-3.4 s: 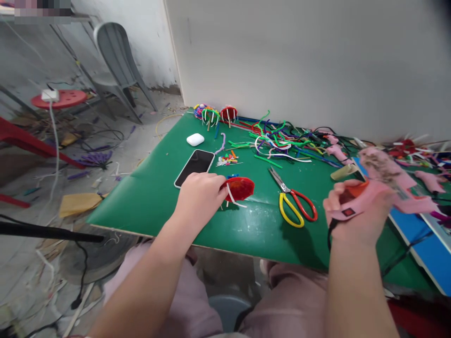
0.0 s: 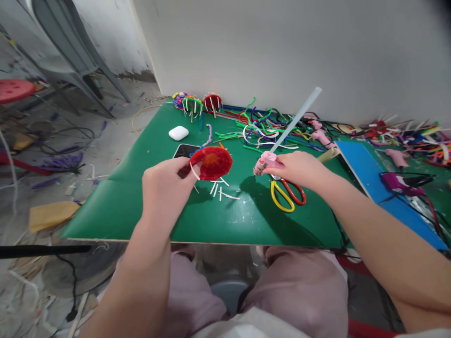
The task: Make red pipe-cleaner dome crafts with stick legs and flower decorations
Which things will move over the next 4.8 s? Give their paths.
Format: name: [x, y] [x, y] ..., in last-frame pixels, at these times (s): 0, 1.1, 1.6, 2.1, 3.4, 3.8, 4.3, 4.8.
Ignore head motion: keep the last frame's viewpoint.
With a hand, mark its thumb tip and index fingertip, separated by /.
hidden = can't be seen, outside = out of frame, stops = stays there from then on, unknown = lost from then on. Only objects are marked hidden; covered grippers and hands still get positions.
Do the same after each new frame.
pink hot glue gun: [271, 164] [275, 175] stops
left hand: [198, 165]/[194, 171] [193, 162]/[191, 169] [195, 163]/[192, 169] [196, 164]/[193, 172] [190, 162]/[188, 169] stops
right hand: [264, 170]/[279, 171] [274, 169]/[282, 181] [262, 178]/[264, 183] [230, 199]/[230, 199] [230, 183]/[228, 185] [235, 178]/[233, 177] [230, 181]/[228, 184] [227, 180]/[228, 182]

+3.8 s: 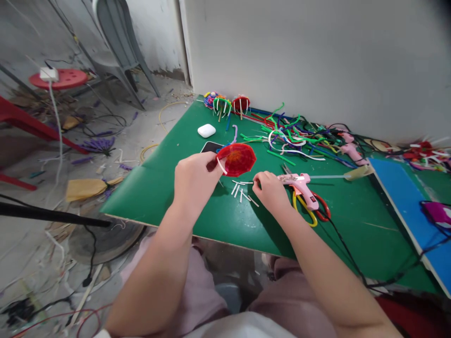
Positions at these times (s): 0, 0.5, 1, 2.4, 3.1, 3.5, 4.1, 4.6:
red pipe-cleaner dome with flowers: [237, 160] [239, 160] [239, 160] [241, 162] [235, 159] [261, 165] stops
short white stick: [249, 183] hidden hidden hidden [253, 188] [283, 204] [293, 207] [284, 204]
left hand: [222, 161]/[218, 170] [225, 162]/[221, 172] [224, 162]/[220, 172] [227, 163]/[222, 174] [220, 161]/[217, 170] [244, 169]/[245, 170] [250, 168]/[248, 171] [248, 169]/[248, 170]
right hand: [257, 182]/[254, 181] [251, 184]/[248, 187] [248, 183]/[248, 184] [249, 182]/[249, 185] [254, 185]/[254, 189] [273, 201]/[275, 204] [279, 203]/[280, 206] [275, 200]/[276, 201]

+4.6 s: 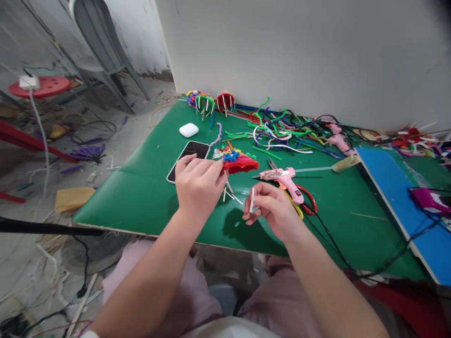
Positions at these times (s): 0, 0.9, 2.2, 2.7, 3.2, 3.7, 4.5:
red pipe-cleaner dome with flowers: [239, 162] [256, 174] [259, 174] [256, 172] [256, 171] [258, 172] [260, 173]
short white stick: [252, 201] [257, 200] [258, 197] [255, 194] [259, 189] stops
left hand: [223, 167]/[224, 168] [235, 177]/[240, 173] [236, 179]/[242, 177] [237, 176]/[241, 174] [237, 176]/[241, 175] [238, 177]/[243, 175] [238, 179]/[244, 178]
right hand: [251, 198]/[253, 199] [259, 207]/[258, 209] [260, 203]/[261, 207] [253, 201]/[254, 196] [259, 192]/[257, 192] [260, 190]/[258, 196] [262, 188]/[262, 195]

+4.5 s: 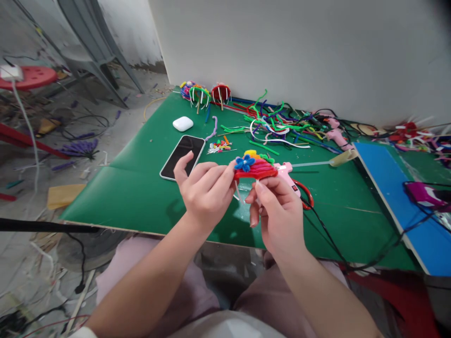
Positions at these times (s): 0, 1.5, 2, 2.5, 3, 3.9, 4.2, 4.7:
red pipe-cleaner dome with flowers: [255, 167] [255, 168] [255, 168] [246, 161] [239, 157] [246, 171] [263, 156] [260, 156]
short white stick: [256, 183] [255, 182] [256, 182] [248, 184] [240, 184] [243, 196] [257, 180] [253, 179]
left hand: [233, 173]/[238, 172] [232, 173]/[238, 173] [234, 174]/[240, 173] [225, 168]/[231, 165] [220, 163]/[224, 159] [227, 168]/[233, 157] [226, 164]/[227, 143] [240, 172]/[235, 165]
right hand: [257, 183]/[256, 190] [256, 182]/[257, 187] [257, 182]/[257, 188] [250, 188]/[247, 189] [236, 200]/[236, 200] [272, 175]/[278, 198] [284, 166]/[289, 187] [280, 167]/[286, 185]

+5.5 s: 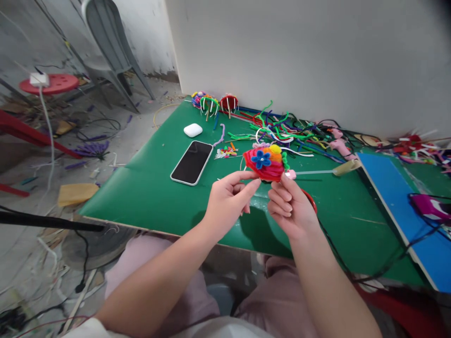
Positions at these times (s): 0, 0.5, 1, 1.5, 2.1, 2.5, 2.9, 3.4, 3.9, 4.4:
red pipe-cleaner dome with flowers: [265, 162] [264, 163] [264, 164] [263, 164] [262, 164] [263, 163] [269, 161] [273, 160] [263, 163] [288, 154]
short white stick: [259, 180] hidden hidden hidden hidden hidden [262, 179] [264, 180] [257, 181] [278, 169]
left hand: [260, 182]/[260, 180] [261, 183]/[258, 182] [263, 183]/[258, 184] [262, 184]/[259, 184] [262, 184]/[258, 186] [263, 184]/[260, 183] [265, 185]/[262, 185] [272, 196]/[270, 195] [268, 186]/[267, 187] [264, 215]/[259, 221]
right hand: [282, 173]/[288, 192] [281, 173]/[288, 190] [283, 172]/[288, 189] [282, 173]/[288, 190] [280, 172]/[287, 189] [283, 172]/[287, 189] [288, 171]/[293, 188] [291, 170]/[295, 187] [279, 171]/[284, 188] [306, 164]/[307, 184]

